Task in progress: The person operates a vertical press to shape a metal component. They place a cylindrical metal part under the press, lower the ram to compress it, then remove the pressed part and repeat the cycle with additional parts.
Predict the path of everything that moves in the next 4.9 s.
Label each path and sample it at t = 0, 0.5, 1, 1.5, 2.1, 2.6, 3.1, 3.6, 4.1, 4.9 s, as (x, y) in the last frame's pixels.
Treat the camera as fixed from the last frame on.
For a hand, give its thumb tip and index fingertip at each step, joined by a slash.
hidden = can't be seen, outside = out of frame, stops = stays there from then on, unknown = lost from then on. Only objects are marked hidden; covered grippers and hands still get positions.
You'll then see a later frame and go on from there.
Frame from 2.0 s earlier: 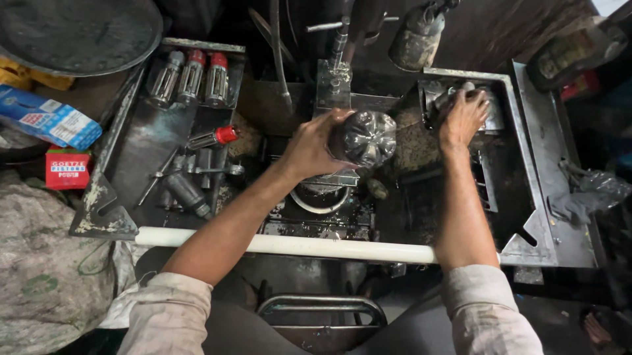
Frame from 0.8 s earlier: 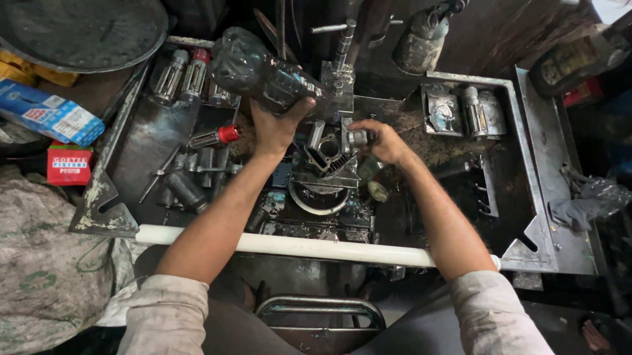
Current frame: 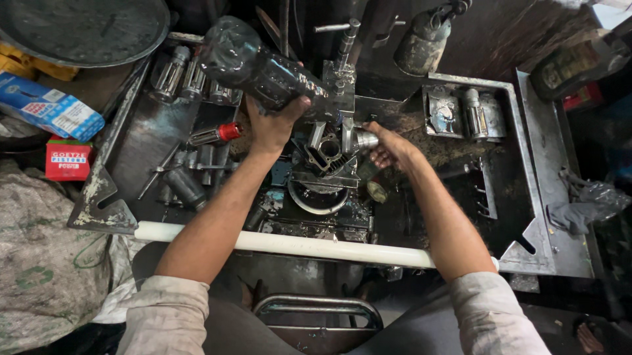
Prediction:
dark plastic bottle: (261, 72) (257, 65) (250, 60) (238, 59) (236, 61) (243, 64) (244, 64) (348, 132) (257, 172) (257, 172)
small silver piston: (365, 139) (364, 140) (360, 133) (359, 133) (355, 132) (353, 134) (354, 133) (369, 135) (384, 138) hidden
left hand: (308, 98)/(290, 70) (302, 95)/(288, 68) (291, 86)/(269, 65) (278, 80)/(244, 59) (272, 77)/(240, 58) (279, 86)/(258, 63) (278, 85)/(260, 68) (329, 178)/(337, 133) (287, 242)/(289, 231) (302, 225)/(296, 216)
right hand: (370, 120)/(365, 151) (368, 124)/(365, 149) (364, 146)/(353, 125) (367, 134)/(351, 124) (371, 142)/(349, 120) (360, 138)/(347, 124) (356, 134)/(346, 123) (368, 134)/(362, 117) (380, 136)/(395, 120) (456, 98)/(462, 92)

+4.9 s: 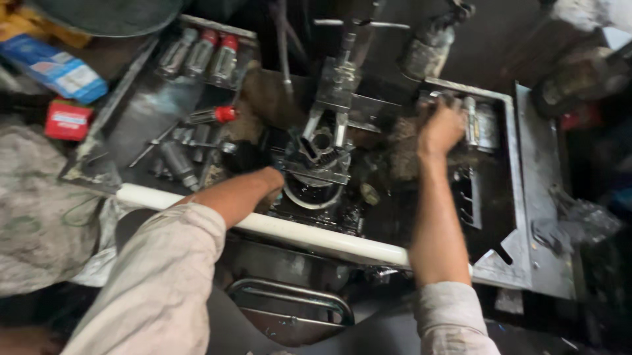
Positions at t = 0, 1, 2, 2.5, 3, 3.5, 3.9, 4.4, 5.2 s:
red-capped honing head: (211, 115) (218, 115) (306, 127) (320, 134) (310, 136) (305, 140) (311, 140) stops
long steel drive rod: (430, 180) (430, 180) (430, 180) (430, 180) (430, 180) (413, 172) (397, 164) (341, 99) (311, 97)
left hand: (269, 215)/(267, 207) (205, 122)/(210, 101) (310, 131)/(303, 102) (327, 144)/(328, 118) (316, 144)/(317, 123) (304, 150)/(306, 125) (303, 150)/(305, 124) (298, 149)/(302, 127) (297, 147)/(301, 127)
right hand: (434, 104)/(441, 98) (383, 105)/(394, 99) (354, 137)/(355, 129) (353, 142)/(353, 132) (343, 147)/(351, 142) (414, 161)/(409, 177) (416, 125)/(406, 140) (365, 58)/(345, 68) (292, 53)/(310, 55)

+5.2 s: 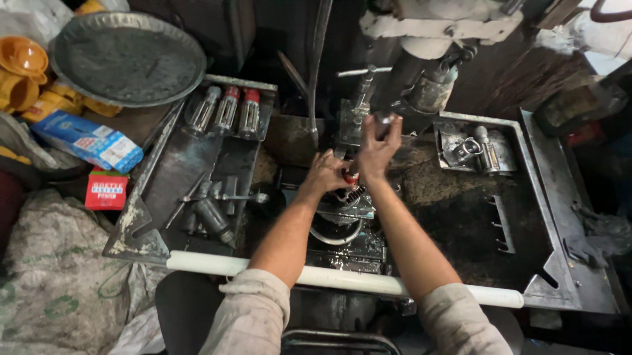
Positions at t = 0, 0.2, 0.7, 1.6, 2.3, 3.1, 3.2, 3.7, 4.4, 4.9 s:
long steel drive rod: (369, 146) (364, 144) (372, 135) stops
left hand: (354, 192)/(354, 172) (355, 193)/(357, 169) (355, 188)/(360, 163) (354, 200)/(359, 163) (359, 190)/(352, 158) (354, 193)/(338, 158) (353, 193)/(335, 153) (355, 197)/(333, 152) (369, 197)/(331, 162) (368, 203)/(348, 182)
right hand: (369, 116)/(379, 114) (354, 127)/(355, 129) (375, 92)/(370, 106) (401, 156)/(402, 144) (349, 201)/(341, 189) (348, 169)/(347, 158) (350, 172)/(350, 161) (348, 183)/(352, 170) (457, 237)/(464, 215) outside

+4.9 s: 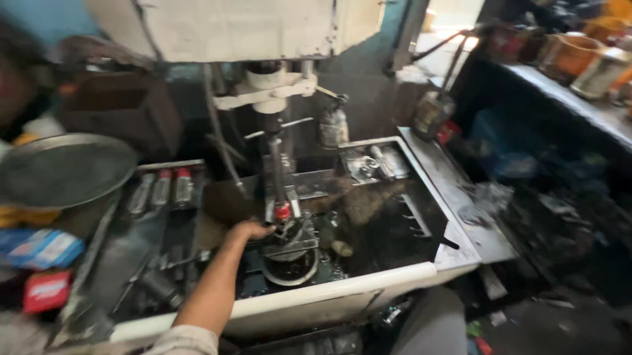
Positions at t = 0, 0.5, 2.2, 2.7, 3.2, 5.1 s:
left hand: (286, 229)/(271, 219) outside unknown
right hand: (554, 303)/(560, 293) (435, 180)/(446, 166) (308, 214)/(306, 206) (306, 219)/(304, 214) (305, 224)/(301, 219) unknown

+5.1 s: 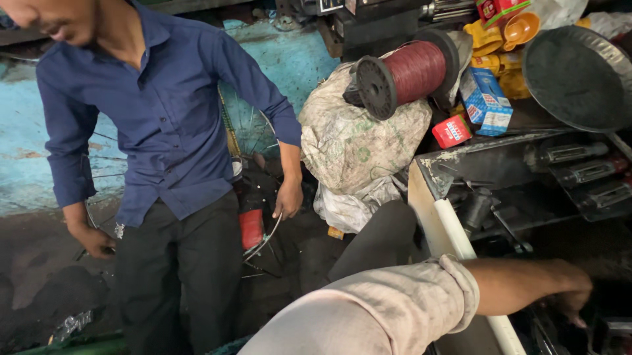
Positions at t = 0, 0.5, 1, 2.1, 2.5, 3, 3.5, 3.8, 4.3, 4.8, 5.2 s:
left hand: (593, 351)/(581, 322) (600, 350)/(587, 323) (610, 349)/(595, 322) outside/(591, 340) outside/(581, 337) outside/(582, 336) outside/(578, 334) (602, 354)/(581, 331) outside/(576, 341) outside/(582, 352) outside/(582, 350)

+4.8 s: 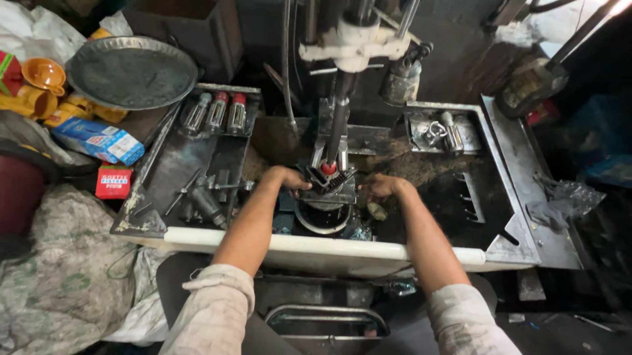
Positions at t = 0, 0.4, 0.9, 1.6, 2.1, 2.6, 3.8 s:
left hand: (325, 190)/(315, 197) (324, 190)/(315, 196) (325, 190)/(314, 199) (323, 190)/(310, 197) (323, 190)/(309, 199) (327, 191)/(313, 198) (313, 191)/(296, 197)
right hand: (349, 189)/(352, 189) (351, 188)/(353, 188) (351, 188)/(352, 187) (351, 188)/(353, 187) (350, 187)/(352, 189) (352, 194)/(345, 190) (363, 193)/(351, 185)

